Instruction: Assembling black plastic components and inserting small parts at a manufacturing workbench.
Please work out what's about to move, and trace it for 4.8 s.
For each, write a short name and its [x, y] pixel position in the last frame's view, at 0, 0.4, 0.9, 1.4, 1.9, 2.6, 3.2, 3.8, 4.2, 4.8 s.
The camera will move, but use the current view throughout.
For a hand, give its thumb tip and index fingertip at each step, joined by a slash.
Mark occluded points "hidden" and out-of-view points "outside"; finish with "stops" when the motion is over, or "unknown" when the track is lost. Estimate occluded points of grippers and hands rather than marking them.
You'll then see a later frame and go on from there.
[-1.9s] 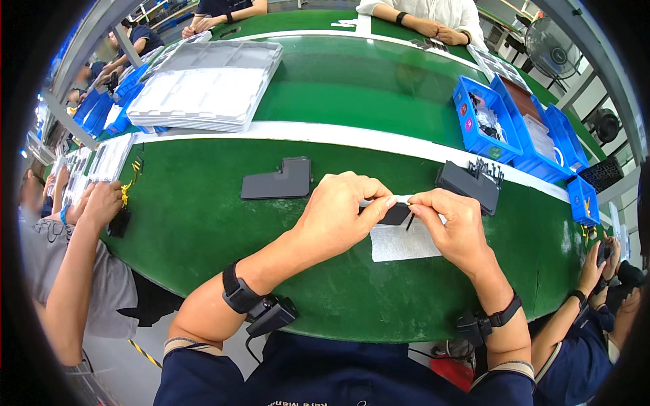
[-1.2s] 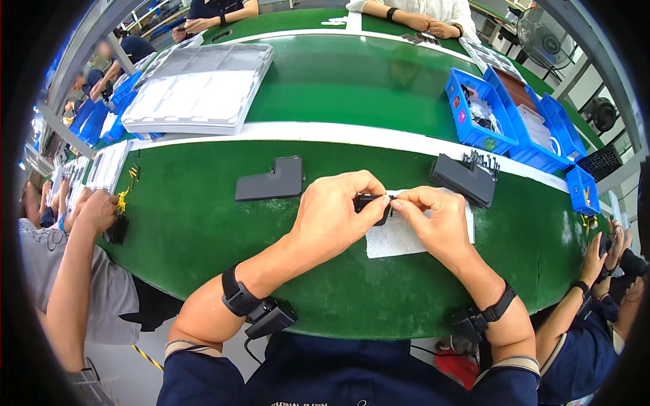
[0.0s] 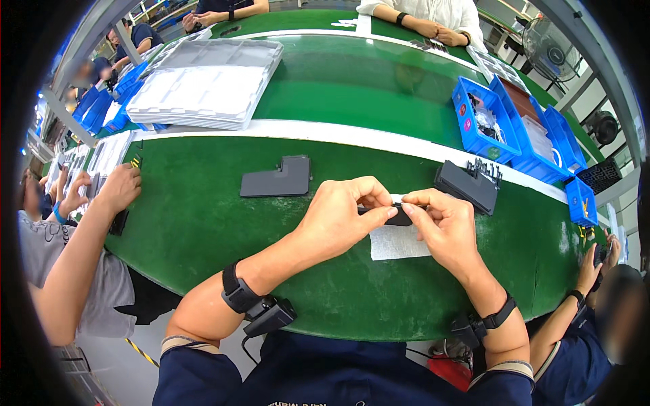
black L-shaped plastic component: [388, 214] [393, 218] [402, 221] [390, 215] [390, 214] [381, 200] [379, 205] [278, 181] stops
black L-shaped plastic component: [467, 185] [467, 185] [467, 185] [467, 185] [467, 185] [467, 185] [467, 185] [456, 176] [457, 175] [377, 206]
left hand: [392, 212]/[385, 206] [394, 214]/[388, 208] [393, 220]/[398, 203] [387, 215]/[381, 204] [391, 218]/[391, 190] [401, 191]/[399, 184] [399, 201]/[397, 188] [321, 145]/[315, 142] [382, 200]/[379, 190] [363, 207]/[374, 184]
right hand: [407, 206]/[406, 201] [404, 211]/[404, 209] [407, 212]/[407, 212] [406, 207]/[406, 209] [399, 216]/[400, 199] [405, 205]/[411, 196] [403, 210]/[403, 207] [452, 185]/[460, 164] [451, 188]/[460, 166] [397, 220]/[406, 207]

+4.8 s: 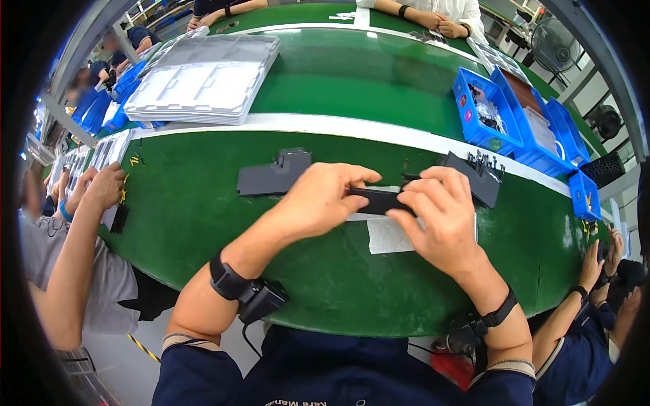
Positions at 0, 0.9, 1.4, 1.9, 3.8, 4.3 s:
black L-shaped plastic component: [376, 200] [382, 200] [388, 203] [388, 202] [387, 217] [400, 217]
left hand: [362, 202]/[374, 177] [380, 186]/[384, 182] [395, 189]/[388, 184] [395, 192]/[390, 182] [391, 211]/[387, 208] [392, 215]/[397, 202]
right hand: [397, 215]/[405, 201] [424, 193]/[413, 185] [417, 195]/[418, 189] [407, 196]/[407, 187] [403, 207]/[402, 206] [406, 205]/[406, 208]

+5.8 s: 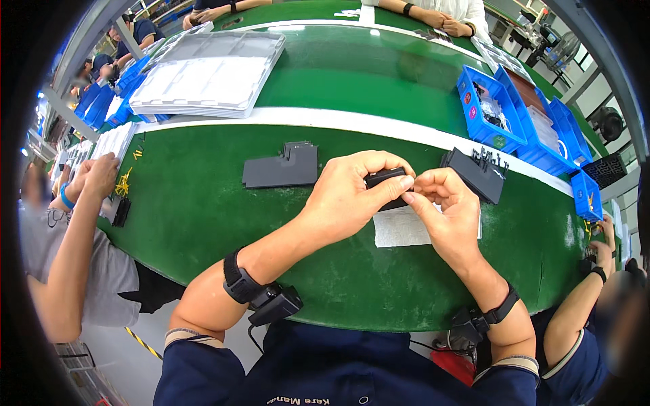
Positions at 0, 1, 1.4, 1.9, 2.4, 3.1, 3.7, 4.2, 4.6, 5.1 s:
black L-shaped plastic component: [384, 189] [282, 169] stops
black L-shaped plastic component: [476, 175] [459, 167] [462, 166] [405, 185] [382, 192] [391, 194] [394, 196] [395, 195] [388, 194] [383, 193]
left hand: [407, 182]/[405, 176] [322, 132]/[314, 128] [383, 184]/[381, 174] [393, 197]/[392, 159] [353, 196]/[371, 172] [389, 183]/[393, 176] [397, 183]/[388, 182] [397, 185]/[394, 177] [395, 190]/[388, 182] [396, 187]/[388, 183]
right hand: [406, 193]/[414, 180] [457, 172]/[464, 150] [461, 174]/[466, 152] [413, 202]/[408, 183] [417, 189]/[434, 193] [427, 190]/[416, 180] [420, 188]/[418, 181] [419, 185]/[420, 180] [408, 192]/[404, 183] [405, 196]/[403, 184]

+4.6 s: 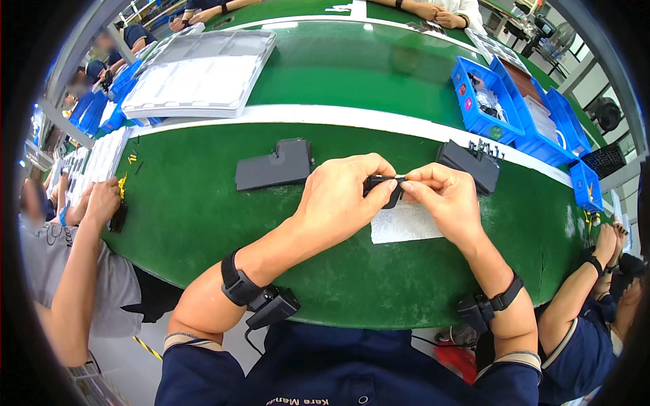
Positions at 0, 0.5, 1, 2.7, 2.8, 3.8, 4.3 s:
black L-shaped plastic component: [384, 191] [378, 190] [382, 189] [394, 202] [394, 202] [389, 192] [373, 181]
left hand: [391, 186]/[384, 178] [392, 183]/[384, 179] [392, 188]/[388, 177] [395, 206]/[394, 183] [394, 204]/[392, 181] [387, 199]/[386, 168] [396, 175]/[394, 171]
right hand: [404, 188]/[400, 179] [401, 192]/[399, 180] [403, 190]/[400, 178] [407, 187]/[408, 191] [408, 187]/[408, 190] [400, 196]/[402, 173] [397, 192]/[405, 181]

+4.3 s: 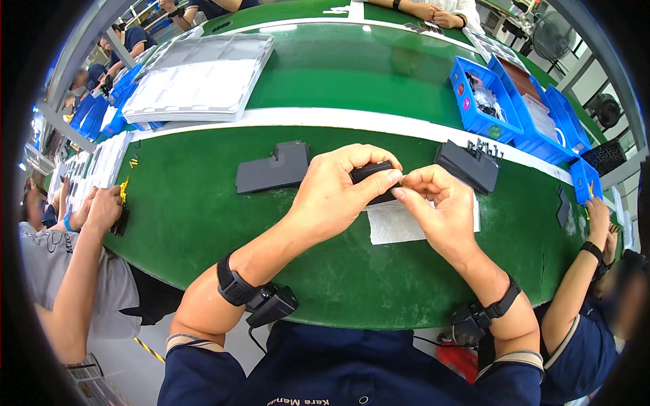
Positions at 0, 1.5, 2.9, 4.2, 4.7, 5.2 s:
black L-shaped plastic component: [373, 182] [275, 171] stops
black L-shaped plastic component: [468, 166] [456, 159] [388, 192] [388, 191] [379, 190] [377, 188]
left hand: [396, 175]/[393, 171] [368, 167]/[367, 153] [389, 186]/[391, 175] [393, 185]/[391, 173] [388, 184]/[380, 183] [386, 184]/[382, 181]
right hand: [396, 192]/[405, 181] [457, 170]/[464, 152] [416, 187]/[409, 176] [411, 185]/[410, 177] [401, 193]/[400, 182] [398, 193]/[396, 183]

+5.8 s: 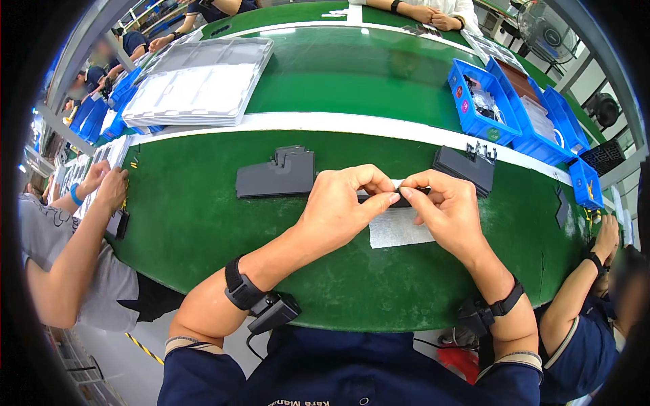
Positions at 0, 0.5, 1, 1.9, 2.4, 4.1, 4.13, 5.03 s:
black L-shaped plastic component: [394, 200] [392, 203] [401, 203] [392, 200] [382, 189] [297, 171] [297, 171] [270, 171]
black L-shaped plastic component: [466, 168] [466, 168] [466, 168] [466, 168] [466, 168] [450, 163] [451, 162] [382, 200]
left hand: [392, 198]/[384, 193] [392, 198]/[386, 193] [392, 198]/[394, 184] [385, 198]/[382, 187] [383, 182]/[379, 159] [303, 199]/[319, 155] [303, 197]/[319, 154] [379, 202]/[382, 162]
right hand: [405, 192]/[404, 185] [402, 194]/[403, 195] [405, 189]/[405, 193] [405, 190]/[405, 191] [400, 196]/[404, 167] [446, 174]/[450, 153] [451, 173]/[455, 152] [392, 213]/[396, 199]

